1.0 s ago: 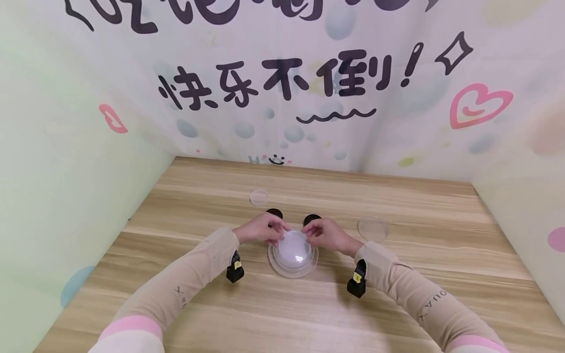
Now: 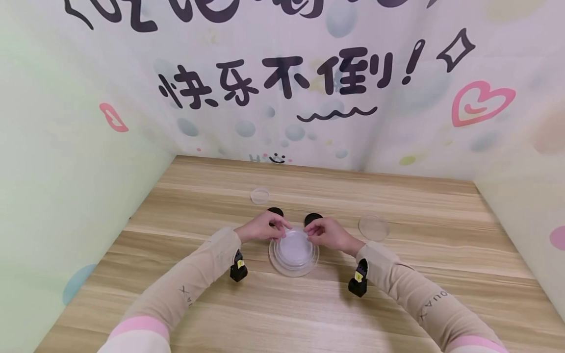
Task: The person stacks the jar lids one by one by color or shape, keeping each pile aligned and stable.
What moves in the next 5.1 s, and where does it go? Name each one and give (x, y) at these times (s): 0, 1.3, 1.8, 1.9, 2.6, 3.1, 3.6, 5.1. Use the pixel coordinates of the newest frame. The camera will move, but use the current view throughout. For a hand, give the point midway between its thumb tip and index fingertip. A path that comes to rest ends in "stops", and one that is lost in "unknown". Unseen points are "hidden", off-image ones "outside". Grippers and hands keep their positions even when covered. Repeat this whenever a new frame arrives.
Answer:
medium clear lid: (373, 227) (373, 227) (373, 227) (373, 227) (375, 228) (372, 228) (366, 231) (355, 222)
left hand: (287, 233) (332, 216) (357, 215) (361, 216) (365, 223) (361, 225) (356, 225) (342, 211)
right hand: (306, 236) (357, 217) (377, 212) (381, 213) (387, 223) (382, 225) (379, 227) (366, 214)

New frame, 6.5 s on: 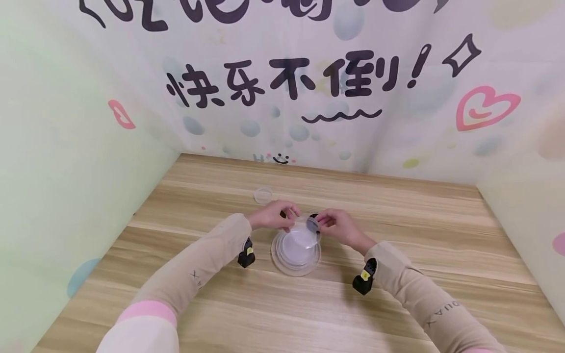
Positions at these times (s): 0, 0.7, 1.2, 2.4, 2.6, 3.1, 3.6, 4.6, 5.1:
medium clear lid: (304, 231) (297, 238) (297, 242) stops
small clear lid: (263, 195) (263, 195) (263, 195) (263, 195) (263, 195) (263, 195) (263, 197) (265, 198) (274, 199)
left hand: (295, 220) (289, 227) (288, 231) (275, 213) (266, 204) (257, 194) (253, 193) (256, 196) (265, 198)
right hand: (317, 224) (310, 232) (309, 236) (308, 218) (305, 210) (293, 186) (279, 185) (273, 197) (282, 199)

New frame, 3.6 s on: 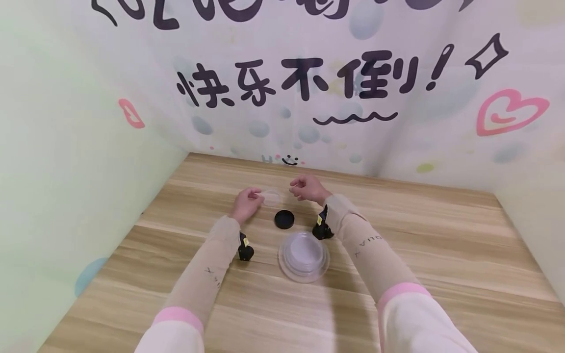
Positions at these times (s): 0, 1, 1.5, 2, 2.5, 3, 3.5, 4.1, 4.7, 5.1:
small clear lid: (271, 199) (273, 200) (282, 202) (284, 201) (285, 200) (292, 195) (300, 199) (309, 214) (308, 225) (309, 234)
left hand: (262, 195) (265, 198) (273, 200) (275, 200) (276, 198) (282, 193) (291, 197) (300, 211) (300, 219) (300, 228)
right hand: (289, 187) (281, 199) (290, 201) (293, 201) (293, 199) (298, 193) (307, 194) (316, 209) (316, 221) (316, 228)

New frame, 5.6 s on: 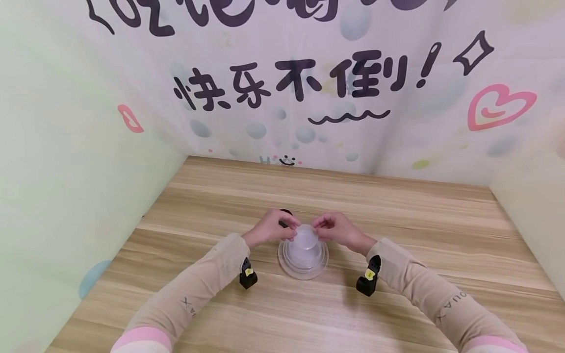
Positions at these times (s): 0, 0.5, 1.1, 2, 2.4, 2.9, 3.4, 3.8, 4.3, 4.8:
left hand: (297, 230) (298, 234) (298, 234) (298, 226) (291, 219) (296, 210) (311, 214) (316, 219) (316, 223) (312, 218)
right hand: (312, 230) (312, 234) (312, 235) (314, 229) (318, 219) (325, 214) (330, 216) stops

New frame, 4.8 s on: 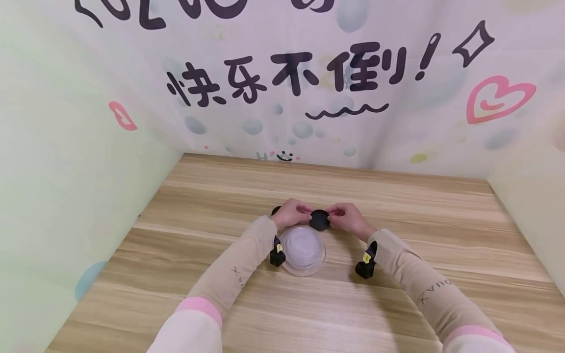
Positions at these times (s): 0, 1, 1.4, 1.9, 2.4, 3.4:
black jar lid: (320, 220) (294, 205) (287, 207) (282, 209) stops
left hand: (311, 214) (285, 200) (278, 202) (275, 204) stops
right hand: (327, 216) (300, 202) (294, 204) (290, 207) stops

